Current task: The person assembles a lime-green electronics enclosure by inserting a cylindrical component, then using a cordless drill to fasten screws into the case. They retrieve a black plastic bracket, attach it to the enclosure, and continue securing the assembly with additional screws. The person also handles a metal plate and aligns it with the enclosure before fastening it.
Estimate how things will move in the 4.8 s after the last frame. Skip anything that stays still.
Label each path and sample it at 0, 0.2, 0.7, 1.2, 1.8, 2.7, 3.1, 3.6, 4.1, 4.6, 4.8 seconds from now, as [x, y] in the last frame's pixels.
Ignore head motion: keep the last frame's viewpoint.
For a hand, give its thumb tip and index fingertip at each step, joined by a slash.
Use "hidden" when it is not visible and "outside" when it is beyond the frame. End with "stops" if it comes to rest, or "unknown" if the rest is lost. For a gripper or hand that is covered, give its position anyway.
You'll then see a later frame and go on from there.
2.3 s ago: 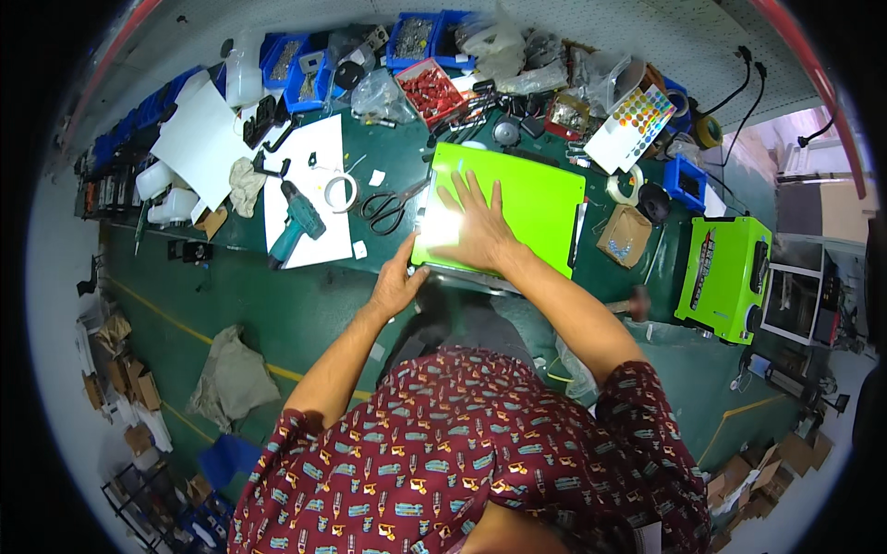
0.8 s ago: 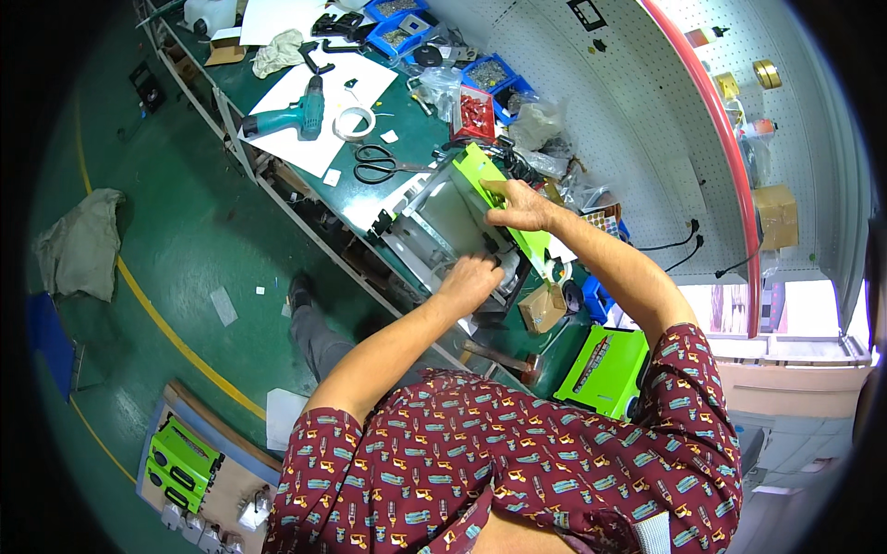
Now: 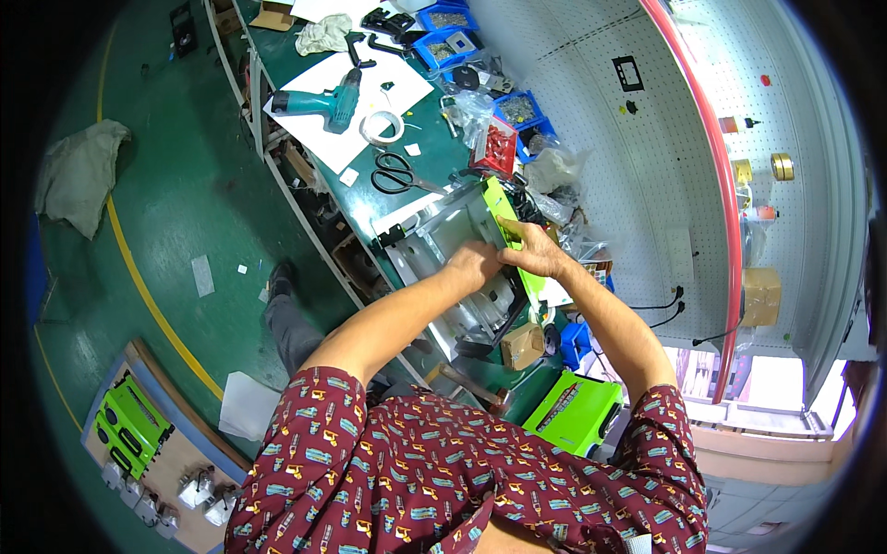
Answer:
lime-green enclosure cover panel: [514, 241] [515, 240] [515, 234] [513, 236] [513, 243] [497, 253] [499, 252] [508, 241] stops
left hand: [491, 266]/[494, 263] [496, 248]/[494, 243] [490, 274]/[489, 246] [479, 277]/[487, 253] [465, 288]/[476, 268] [472, 327]/[480, 321] [478, 332]/[482, 323] [484, 332]/[489, 323] [487, 336]/[490, 331] [494, 341]/[494, 337] [494, 342]/[497, 333]
right hand: [502, 256]/[500, 218] [502, 257]/[500, 219] [508, 262]/[504, 223] [506, 259]/[500, 222] [501, 260]/[501, 217] [482, 265]/[492, 223] [485, 266]/[495, 223] [498, 264]/[500, 221] stops

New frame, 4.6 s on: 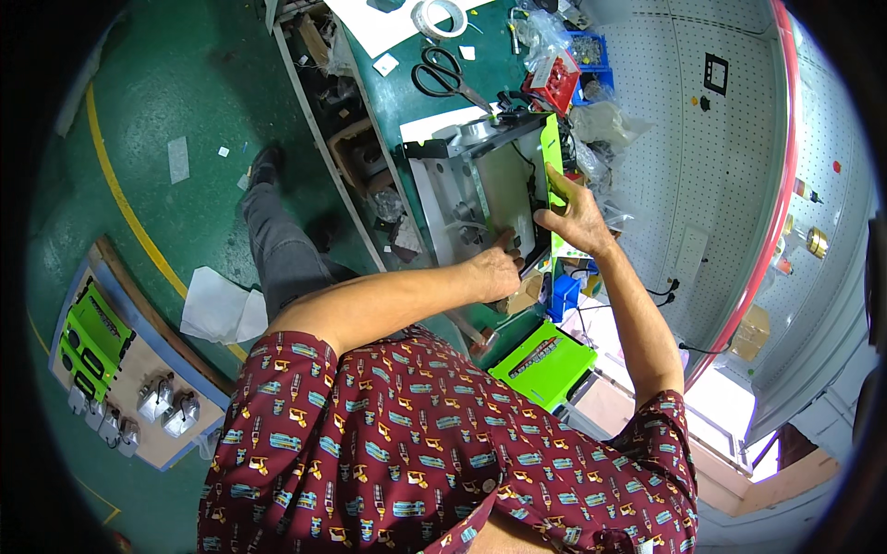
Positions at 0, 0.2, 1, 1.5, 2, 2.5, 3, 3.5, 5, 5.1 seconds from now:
lime-green enclosure cover panel: [556, 190] [553, 189] [516, 187] [510, 189] [513, 195] [503, 203] [506, 207] [502, 211] [513, 201] [512, 202]
left hand: [500, 284]/[500, 279] [500, 285]/[504, 276] [440, 228]/[449, 216] [424, 161]/[459, 131] [431, 172]/[459, 136] [530, 162]/[539, 156] [534, 163]/[536, 156] [532, 155]/[535, 151] [428, 176]/[440, 143] [429, 173]/[438, 146]
right hand: [543, 217]/[551, 169] [538, 216]/[549, 167] [458, 209]/[506, 169] [444, 203]/[495, 153] [444, 204]/[483, 157] [428, 200]/[483, 157] [443, 204]/[475, 161] [437, 194]/[476, 156] [504, 141]/[528, 145] [509, 130]/[534, 135]

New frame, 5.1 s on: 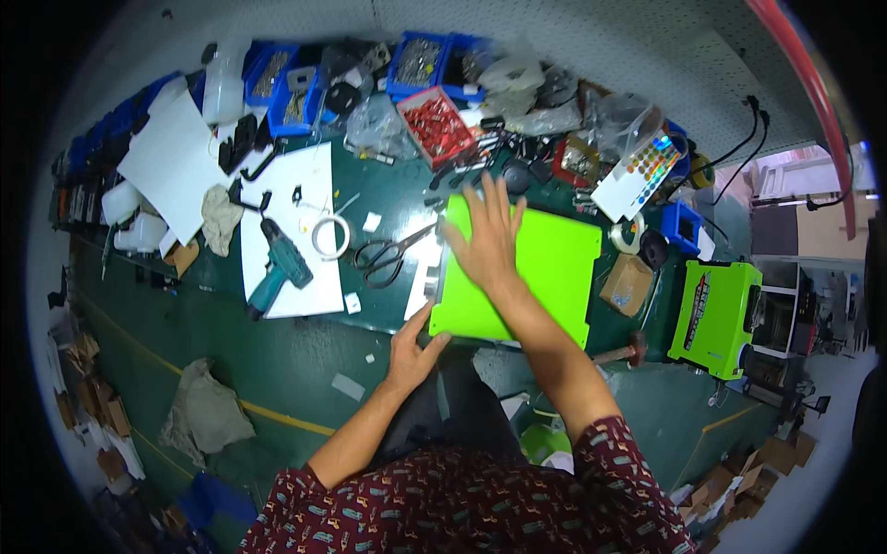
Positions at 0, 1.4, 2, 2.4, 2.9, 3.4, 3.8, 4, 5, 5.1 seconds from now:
teal cordless drill: [286, 256] [286, 256] [286, 256] [286, 256] [286, 256] [286, 256] [286, 256] [286, 256] [266, 274] [259, 288]
left hand: [442, 334]/[430, 305] [434, 339]/[426, 311] [429, 339]/[425, 318] [432, 339]/[427, 316] [432, 343]/[427, 312] [432, 339]/[425, 314] [439, 340]/[426, 311] [405, 358]/[383, 321] [266, 295]/[248, 264] [266, 306]/[249, 279]
right hand: [447, 240]/[467, 209] [429, 249]/[435, 214] [428, 257]/[434, 224] [434, 255]/[432, 222] [428, 274]/[429, 218] [428, 272]/[433, 226] [431, 266]/[433, 226] [428, 272]/[431, 226] [612, 294]/[614, 297] [607, 293]/[611, 295]

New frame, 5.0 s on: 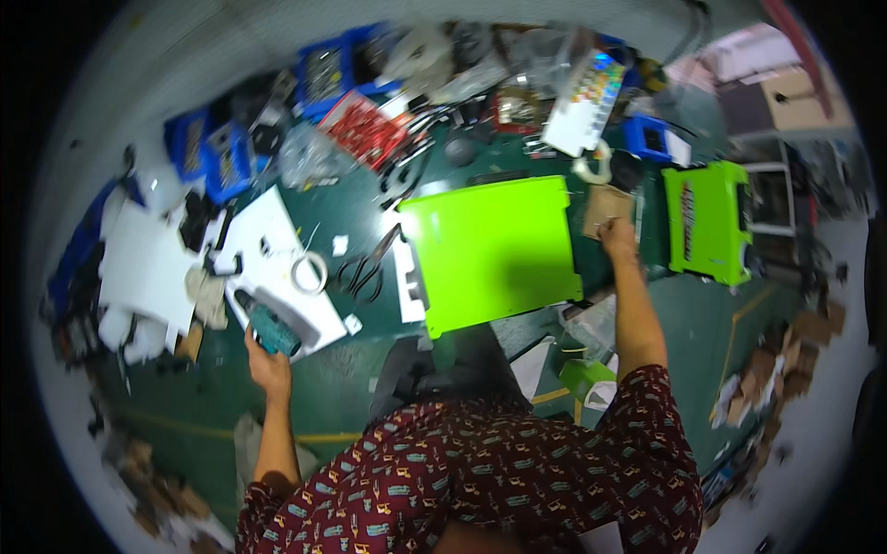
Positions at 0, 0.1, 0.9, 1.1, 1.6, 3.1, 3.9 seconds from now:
teal cordless drill: [270, 327] [269, 345] [384, 384] [382, 384] [384, 411] [393, 348] [341, 374]
small silver screw: hidden hidden hidden hidden [465, 345] [396, 258] [409, 298]
left hand: [278, 344]/[251, 324] [282, 355]/[258, 339] [412, 387]/[402, 377] [413, 392]/[401, 373] [410, 422]/[402, 407] [422, 346]/[422, 330] [366, 389]/[365, 369]
right hand: [602, 225]/[605, 227] [597, 223]/[602, 224] [605, 204]/[605, 205] [600, 214]/[599, 207] [476, 334]/[472, 338] [474, 302]/[439, 275] [469, 309]/[436, 284]

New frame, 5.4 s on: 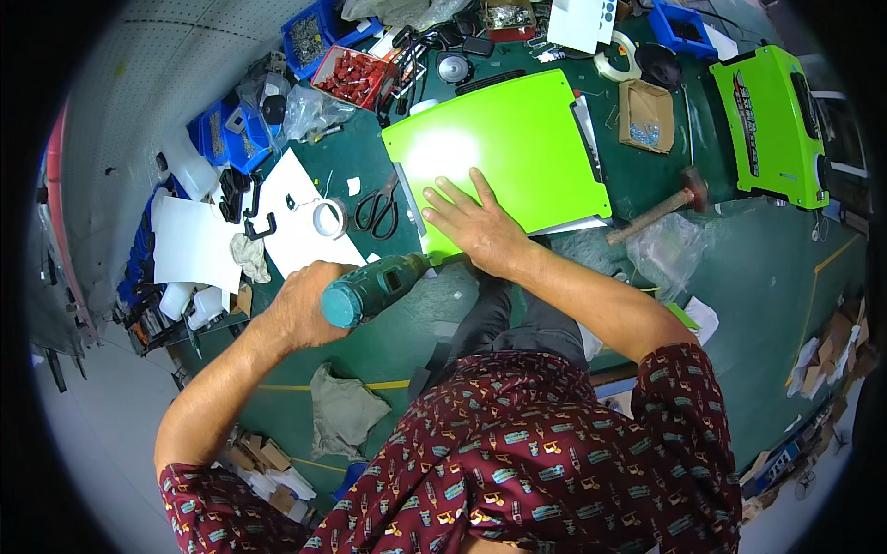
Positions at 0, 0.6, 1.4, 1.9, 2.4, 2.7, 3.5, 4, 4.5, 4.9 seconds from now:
lime-green enclosure cover panel: [496, 163] [498, 163] [526, 148] [526, 148] [526, 148] [526, 148] [526, 148] [517, 161] stops
teal cordless drill: [371, 288] [372, 285] [372, 297] [369, 314] [462, 282] [460, 258] [468, 132] [517, 28] [532, 35] [541, 42]
small silver screw: hidden hidden hidden hidden [610, 188] [594, 219] hidden hidden [632, 53] hidden
left hand: [353, 318]/[354, 292] [369, 313]/[365, 295] [391, 324]/[385, 317] [407, 335]/[402, 331] [493, 313]/[482, 290] [486, 296]/[487, 269] [479, 170]/[495, 173] [529, 45]/[536, 59] [544, 60]/[546, 72] [553, 69]/[556, 80]
right hand: [469, 227]/[429, 209] [450, 231]/[423, 210] [492, 220]/[474, 201] [634, 132]/[631, 131] [619, 186]/[612, 184] [608, 214]/[596, 212] [582, 224]/[568, 218] [553, 198]/[550, 198] [550, 192]/[545, 193] [546, 194]/[542, 196]

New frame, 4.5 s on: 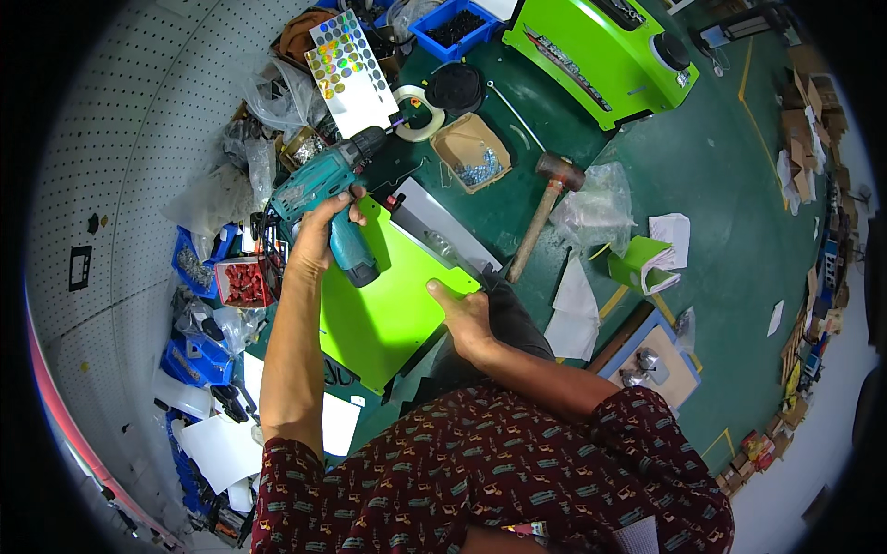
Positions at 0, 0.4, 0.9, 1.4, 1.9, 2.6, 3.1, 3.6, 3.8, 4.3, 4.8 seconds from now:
teal cordless drill: [324, 177] [335, 177] [302, 214] [350, 361] [375, 380] [391, 384] [390, 376] [395, 376] [397, 378] [364, 353] [347, 321]
small silver screw: hidden hidden hidden hidden hidden hidden [479, 282] [479, 303] [479, 304] [453, 283] [438, 259]
left hand: [346, 195]/[360, 193] [358, 197]/[371, 195] [333, 232]/[343, 217] [380, 379]/[379, 357] [403, 398]/[396, 374] [417, 401]/[412, 378] [421, 389]/[415, 371] [424, 391]/[416, 379] [422, 393]/[414, 382] [394, 376]/[397, 358] [370, 347]/[383, 335]
right hand: [432, 284]/[432, 283] [430, 288]/[431, 286] [478, 237]/[477, 238] [471, 160]/[465, 160] [470, 162]/[469, 161] [474, 155]/[474, 153] [489, 277]/[478, 275] [490, 294]/[479, 298] [489, 295]/[480, 299] [463, 276]/[456, 284] [430, 286]/[433, 288]

